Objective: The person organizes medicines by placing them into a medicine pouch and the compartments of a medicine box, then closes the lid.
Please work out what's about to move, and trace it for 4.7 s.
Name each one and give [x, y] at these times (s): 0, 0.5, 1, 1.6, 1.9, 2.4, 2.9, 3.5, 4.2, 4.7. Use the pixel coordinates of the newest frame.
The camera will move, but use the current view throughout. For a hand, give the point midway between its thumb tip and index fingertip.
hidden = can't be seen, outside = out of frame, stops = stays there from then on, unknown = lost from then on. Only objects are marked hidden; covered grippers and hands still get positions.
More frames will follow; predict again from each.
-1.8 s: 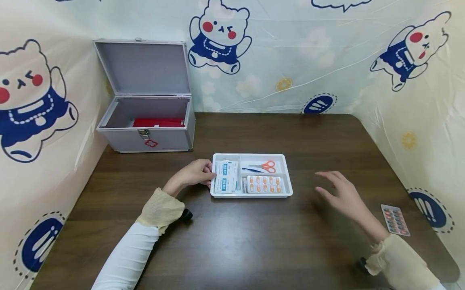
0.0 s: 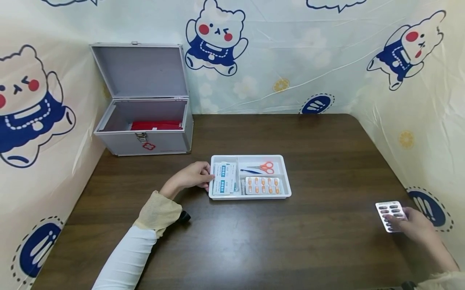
blister pack of red and dark capsules: [392, 216] [379, 210] [357, 203] [332, 198] [319, 195] [302, 190] [288, 185] [271, 182] [268, 184] [269, 186]
left hand: [205, 178] [206, 178] [205, 178] [205, 178] [205, 178] [205, 178] [205, 178] [205, 178] [206, 178] [173, 161]
right hand: [390, 215] [377, 206] [354, 200] [328, 194] [314, 188] [296, 183] [285, 180] [264, 177] [267, 171] [279, 179]

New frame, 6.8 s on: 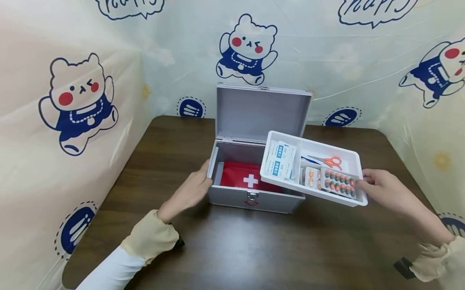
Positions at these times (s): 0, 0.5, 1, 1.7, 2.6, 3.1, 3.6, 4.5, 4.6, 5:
blister pack of red and dark capsules: [339, 183] [314, 179] [295, 177] [290, 180] [289, 180] [292, 181] stops
white compartment tray with medical supplies: [313, 168] [288, 167] [269, 167] [268, 168] [267, 167] [267, 169] [273, 169] [283, 168] stops
silver medicine box with hinged lid: [258, 166] [271, 171] [270, 170] [270, 170] [270, 170] [270, 170] [270, 171] [271, 165] stops
left hand: [205, 166] [216, 170] [214, 170] [219, 170] [219, 171] [218, 171] [218, 171] [220, 165] [218, 157] [215, 87]
right hand: [347, 181] [323, 176] [305, 173] [304, 168] [303, 166] [300, 166] [298, 166] [295, 156] [302, 144] [324, 81]

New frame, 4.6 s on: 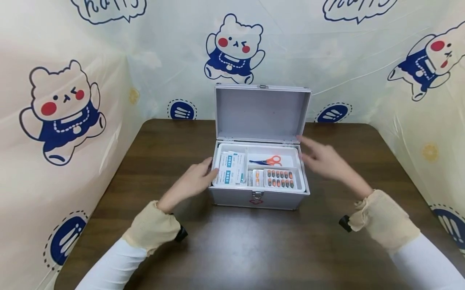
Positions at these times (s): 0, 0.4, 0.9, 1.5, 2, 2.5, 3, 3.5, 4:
left hand: [208, 159] [202, 89] [210, 88] [207, 159] [210, 174] stops
right hand: [292, 143] [310, 79] [295, 90] [296, 161] [287, 178] [256, 186] [254, 185] [253, 188] [251, 183]

